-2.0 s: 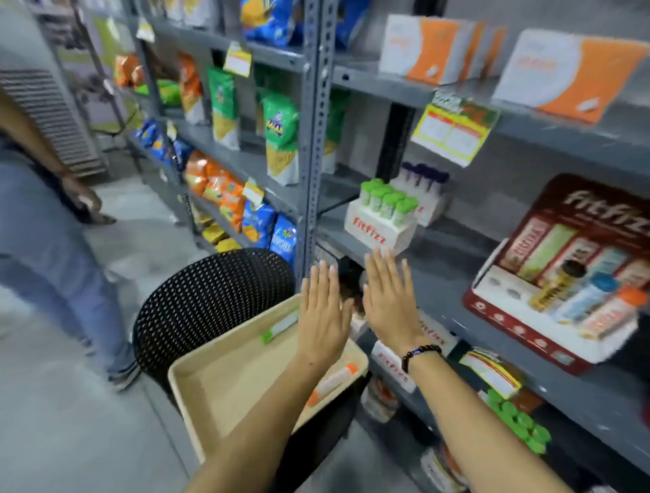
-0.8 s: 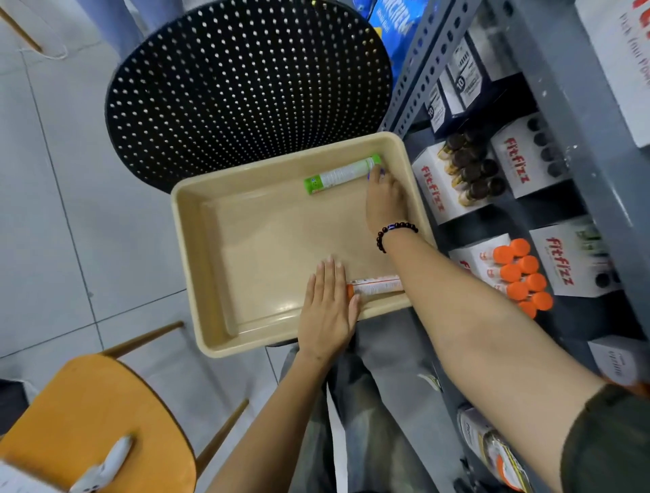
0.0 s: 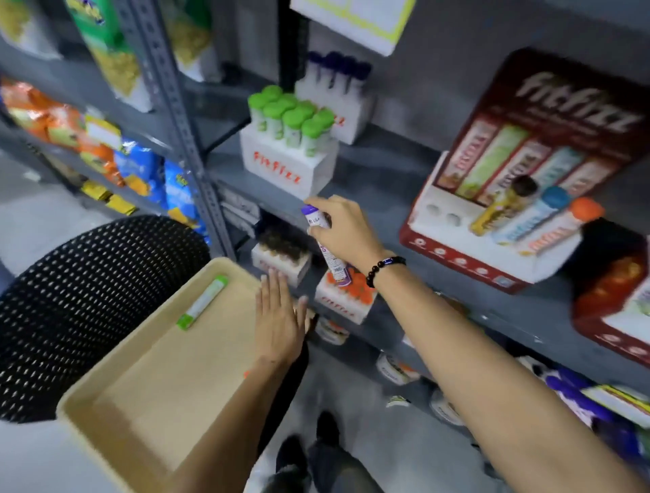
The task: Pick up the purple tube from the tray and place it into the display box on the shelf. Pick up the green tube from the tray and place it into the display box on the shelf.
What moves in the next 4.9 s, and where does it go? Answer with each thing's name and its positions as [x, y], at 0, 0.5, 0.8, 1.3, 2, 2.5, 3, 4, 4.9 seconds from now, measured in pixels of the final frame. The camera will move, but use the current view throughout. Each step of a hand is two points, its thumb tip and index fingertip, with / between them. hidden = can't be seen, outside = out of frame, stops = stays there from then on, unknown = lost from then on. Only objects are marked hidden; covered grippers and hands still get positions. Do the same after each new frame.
purple-capped tube: [326, 245] [464, 212] [490, 195] [474, 178] [446, 184] [443, 188] stops
green-capped tube: [203, 302] [203, 302] [203, 302] [203, 302] [203, 302] [203, 302] [203, 302] [204, 311] [390, 193]
left hand: [300, 291]/[281, 283] [388, 239]/[372, 217] [390, 243]/[375, 217] [393, 243]/[377, 216] [393, 243]/[377, 215] [362, 243]/[348, 216] [237, 337]/[227, 347] [240, 358]/[224, 368] [346, 249]/[324, 237]
right hand: [315, 228]/[306, 204] [461, 185]/[462, 158] [491, 174]/[498, 140] [487, 177]/[480, 145] [466, 174]/[450, 146] [457, 154]/[451, 112] [241, 256]/[220, 249] [227, 290]/[221, 291] [412, 180]/[388, 166]

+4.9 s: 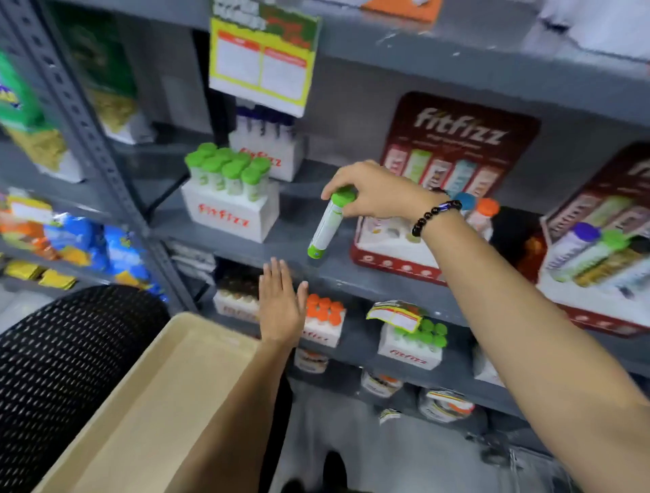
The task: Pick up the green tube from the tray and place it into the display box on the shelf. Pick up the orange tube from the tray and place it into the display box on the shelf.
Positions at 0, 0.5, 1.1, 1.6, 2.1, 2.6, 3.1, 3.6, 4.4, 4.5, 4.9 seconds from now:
green-capped tube: [330, 224] [413, 204] [405, 206] [406, 204] [403, 207] stops
orange-capped tube: hidden hidden hidden hidden hidden hidden [250, 401] [251, 403] [393, 302] [459, 292] outside
left hand: [304, 279]/[283, 271] [349, 260]/[330, 239] [350, 260]/[331, 239] [351, 261]/[332, 238] [351, 261]/[331, 239] [284, 317]/[263, 310] [225, 426]/[213, 444] [232, 429]/[219, 445] [345, 359]/[318, 350] [392, 342]/[365, 327] [505, 307]/[487, 287]
right hand: [347, 208]/[325, 199] [410, 183]/[416, 182] [411, 197]/[413, 178] [410, 194]/[411, 169] [403, 203]/[410, 180] [298, 235]/[294, 225] [260, 360]/[251, 371] [262, 366]/[260, 374] [415, 297]/[391, 282] [484, 289]/[458, 268] outside

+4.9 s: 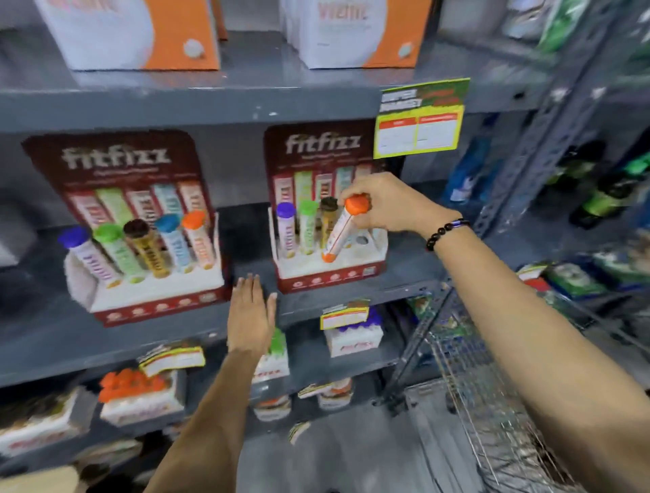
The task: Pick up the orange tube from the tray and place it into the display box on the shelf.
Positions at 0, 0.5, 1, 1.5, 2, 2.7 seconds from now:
orange-capped tube: [344, 228] [383, 220] [373, 212] [369, 215] [369, 216] [377, 203]
left hand: [269, 299]/[253, 287] [278, 290]/[258, 276] [278, 290]/[259, 274] [279, 290]/[260, 274] [280, 290]/[261, 274] [285, 277]/[257, 249]
right hand: [356, 222]/[341, 206] [371, 199]/[382, 197] [360, 198]/[375, 194] [356, 207]/[374, 199] [352, 213]/[371, 208] [336, 238]/[356, 198]

